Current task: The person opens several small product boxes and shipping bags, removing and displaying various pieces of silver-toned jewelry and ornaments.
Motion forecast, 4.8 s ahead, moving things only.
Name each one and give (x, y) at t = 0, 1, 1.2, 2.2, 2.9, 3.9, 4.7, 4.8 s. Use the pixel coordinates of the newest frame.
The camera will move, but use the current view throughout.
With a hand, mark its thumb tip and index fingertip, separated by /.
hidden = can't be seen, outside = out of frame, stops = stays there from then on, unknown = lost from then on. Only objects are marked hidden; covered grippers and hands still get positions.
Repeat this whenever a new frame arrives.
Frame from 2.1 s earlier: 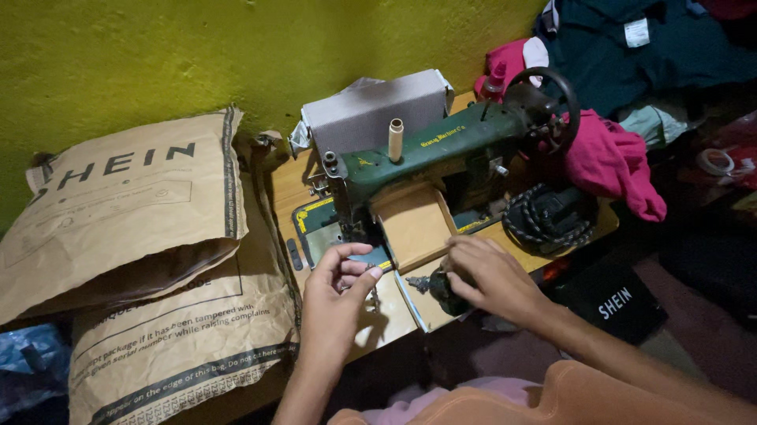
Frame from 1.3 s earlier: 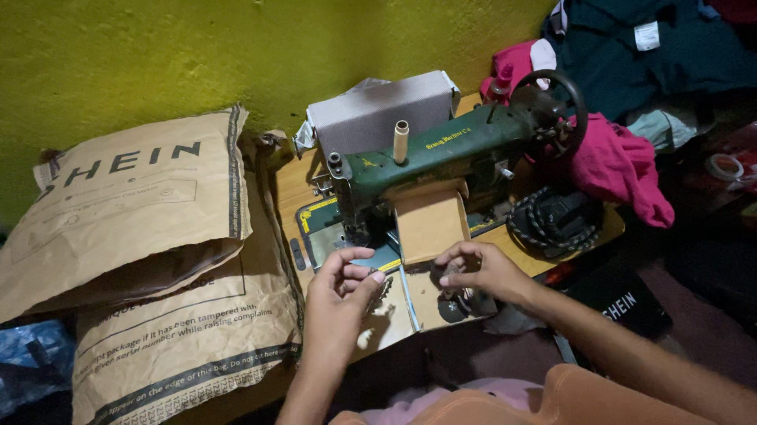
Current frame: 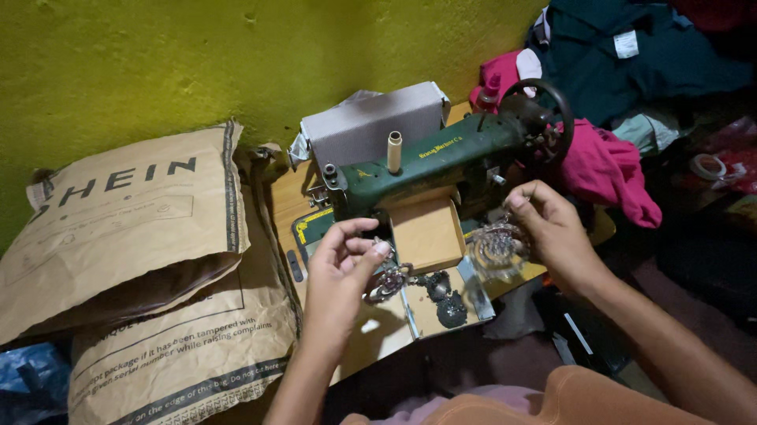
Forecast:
silver spiral hoop earring: (386, 280) (408, 321) (407, 306) (402, 340) (466, 319) (521, 329) (530, 361) (526, 371)
silver spiral hoop earring: (494, 248) (452, 322) (449, 314) (438, 351) (518, 311) (580, 340) (553, 340) (545, 347)
left hand: (385, 248)/(376, 225) (401, 269)/(390, 244) (417, 274)/(402, 246) (406, 302)/(435, 308) (443, 267)/(475, 270) (498, 285)/(519, 275) (520, 314)/(537, 314) (534, 331)/(537, 334)
right hand: (513, 200)/(507, 207) (437, 281)/(422, 277) (427, 284)/(420, 284) (420, 304)/(411, 299) (517, 266)/(492, 257) (578, 293)/(549, 292) (536, 295)/(516, 286) (534, 309)/(516, 301)

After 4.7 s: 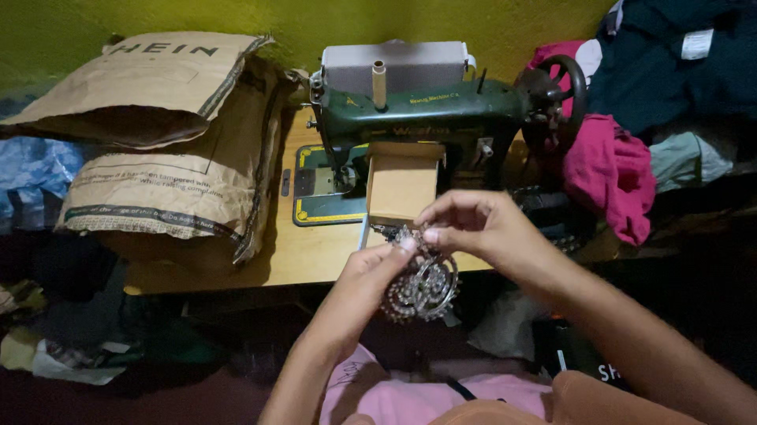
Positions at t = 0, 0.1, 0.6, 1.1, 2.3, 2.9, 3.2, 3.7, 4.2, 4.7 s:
silver spiral hoop earring: (402, 294) (400, 307) (402, 332) (348, 319) (370, 306) (373, 280) (371, 257) (358, 246) (341, 261) (333, 269)
silver spiral hoop earring: (433, 284) (428, 293) (422, 327) (364, 311) (385, 300) (387, 274) (386, 252) (373, 237) (355, 254) (348, 262)
dark domed metal earring: (392, 233) (392, 233) (392, 233) (393, 238) (496, 245) (469, 234) (459, 241) (461, 238) hidden hidden
left hand: (407, 246)/(432, 259) (420, 272)/(431, 283) (415, 298)/(424, 298) (346, 283)/(358, 283) (369, 272)/(381, 273) (375, 242)/(384, 256) (372, 222)/(383, 230) (355, 207)/(367, 212) (337, 225)/(348, 227) (328, 233)/(341, 233)
right hand: (431, 235)/(420, 224) (429, 252)/(419, 243) (422, 273)/(411, 268) (406, 240)/(394, 219) (507, 256)/(486, 221) (464, 237)/(459, 219) (450, 261)/(452, 216) (459, 258)/(459, 218) (430, 247)/(416, 224) (415, 248)/(420, 239)

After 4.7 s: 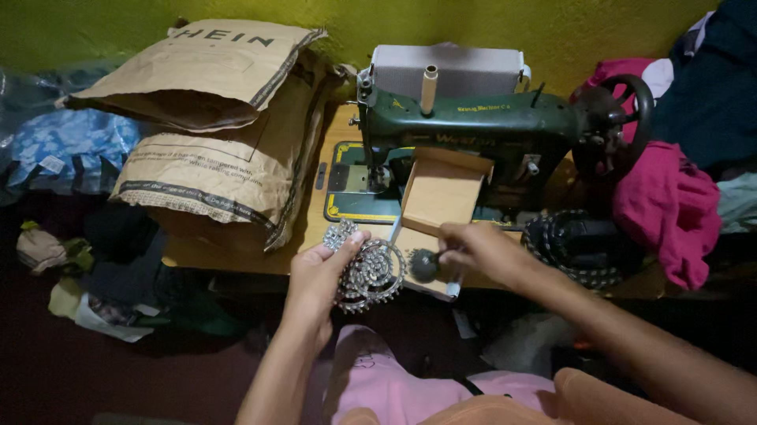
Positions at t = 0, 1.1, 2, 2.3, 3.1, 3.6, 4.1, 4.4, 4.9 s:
silver spiral hoop earring: (360, 274) (421, 254) (418, 268) (423, 265) (428, 267) (423, 270) (428, 270) (421, 270) (421, 270)
silver spiral hoop earring: (375, 268) (435, 250) (431, 262) (435, 260) (440, 262) (436, 262) (440, 261) (432, 257) (432, 257)
dark domed metal earring: (425, 264) (571, 261) (580, 242) (575, 242) (576, 240) (576, 243) (580, 233) (571, 236) (420, 280)
left hand: (358, 238)/(371, 239) (430, 217)/(429, 226) (421, 236)/(420, 239) (429, 233)/(419, 237) (428, 243)/(407, 240) (416, 245)/(405, 237) (418, 237)/(407, 226) (427, 222)/(419, 216) (431, 274)/(442, 273)
right hand: (443, 260)/(449, 252) (607, 255)/(603, 261) (616, 240)/(613, 244) (610, 238)/(608, 243) (608, 236)/(607, 241) (607, 235)/(606, 240) (614, 227)/(609, 229) (594, 214)/(587, 216) (432, 266)/(430, 262)

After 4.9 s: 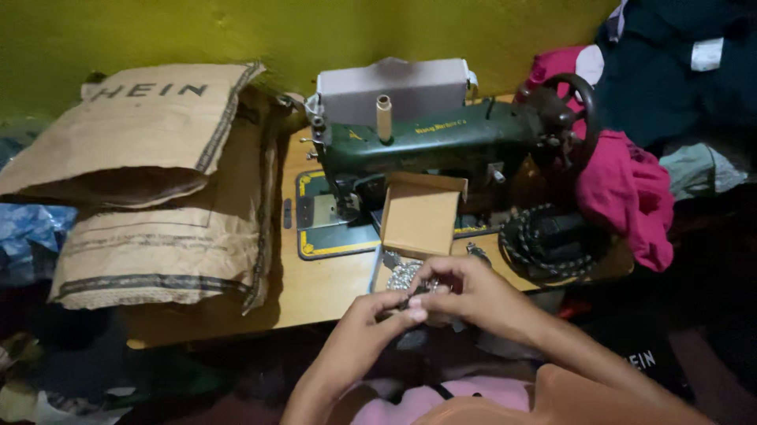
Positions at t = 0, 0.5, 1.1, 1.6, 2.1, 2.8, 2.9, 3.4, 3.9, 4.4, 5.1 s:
silver spiral hoop earring: (408, 275) (386, 292) (363, 283) (355, 277) (347, 282) stops
dark domed metal earring: (410, 327) (300, 300) (275, 296) (277, 296) (288, 298) (312, 308) (336, 313) (395, 283) (382, 292) (371, 296) (372, 297)
left hand: (419, 315)/(430, 309) (317, 274)/(331, 292) (301, 273)/(316, 291) (304, 272)/(318, 290) (311, 274)/(325, 292) (336, 285)/(349, 297) (356, 304)/(368, 307) (416, 301)/(415, 274) (344, 281)/(342, 256) (322, 286)/(329, 269) (326, 289)/(335, 273)
right hand: (419, 304)/(416, 299) (383, 268)/(387, 260) (373, 265)/(387, 263) (373, 279)/(373, 269) (386, 276)/(380, 252) (398, 265)/(391, 254) (408, 266)/(397, 260) (424, 266)/(421, 270) (420, 258)/(414, 261) (399, 278)/(398, 276) (399, 294)/(398, 288)

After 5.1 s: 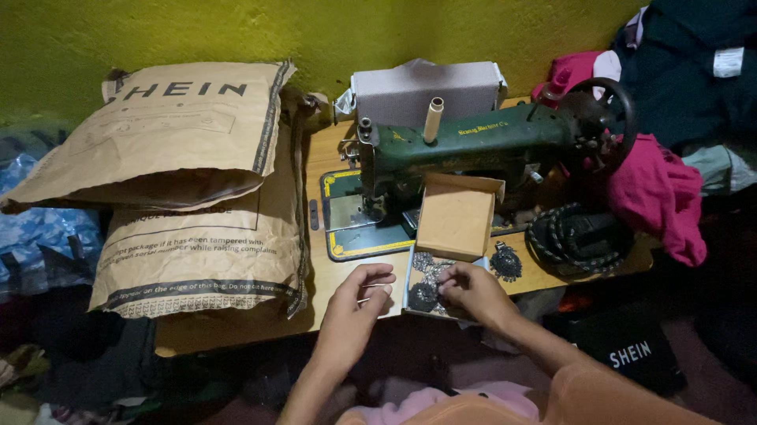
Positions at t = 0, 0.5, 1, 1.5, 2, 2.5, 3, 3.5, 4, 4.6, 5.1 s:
dark domed metal earring: (505, 261) (505, 261) (506, 262) (510, 259) (495, 270) (464, 283) (460, 276) (458, 272) (460, 277) (459, 273) (460, 286)
dark domed metal earring: (423, 295) (424, 301) (437, 313) stops
left hand: (385, 289)/(390, 273) (387, 287)/(391, 271) (386, 288)/(390, 274) (384, 291)/(387, 275) (390, 296)/(395, 279) (381, 301)/(384, 283) stops
right hand: (442, 291)/(440, 285) (440, 299)/(440, 288) (513, 251)/(513, 242) (506, 268)/(518, 247) (497, 278)/(499, 251) (476, 290)/(459, 268) (463, 283)/(452, 254) (465, 266)/(469, 252) (464, 281)/(458, 265) (474, 300)/(462, 281) (481, 233)/(479, 223)

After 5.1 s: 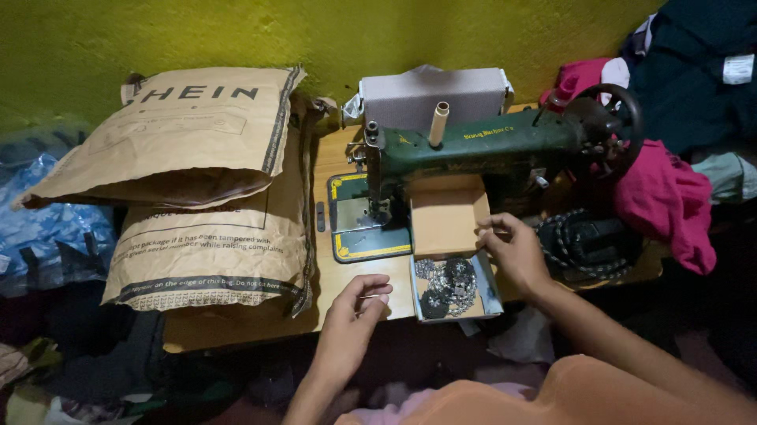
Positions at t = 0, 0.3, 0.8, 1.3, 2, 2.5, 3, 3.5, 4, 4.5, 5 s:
small blue floral cardboard box: (453, 253) (450, 264) (451, 279) (447, 270) (444, 289) (442, 292) (478, 288) (514, 292) (510, 292) (519, 289) (522, 294)
left hand: (381, 299)/(386, 283) (386, 302)/(388, 286) (407, 298)/(396, 278) (402, 281)/(394, 259) (412, 298)/(396, 281) (409, 311)/(394, 300) (442, 296)/(448, 308) (454, 303)/(471, 310) (453, 307)/(479, 316) (453, 302)/(478, 312) (453, 301)/(480, 312)
right hand: (482, 234)/(480, 224) (485, 247)/(496, 239) (488, 263)/(487, 249) (483, 261)/(482, 240) (490, 290)/(495, 289) (473, 308)/(477, 306) (521, 284)/(509, 293) (562, 303)/(544, 276) (561, 269)/(548, 255) (538, 275)/(522, 256) (539, 263)/(535, 259)

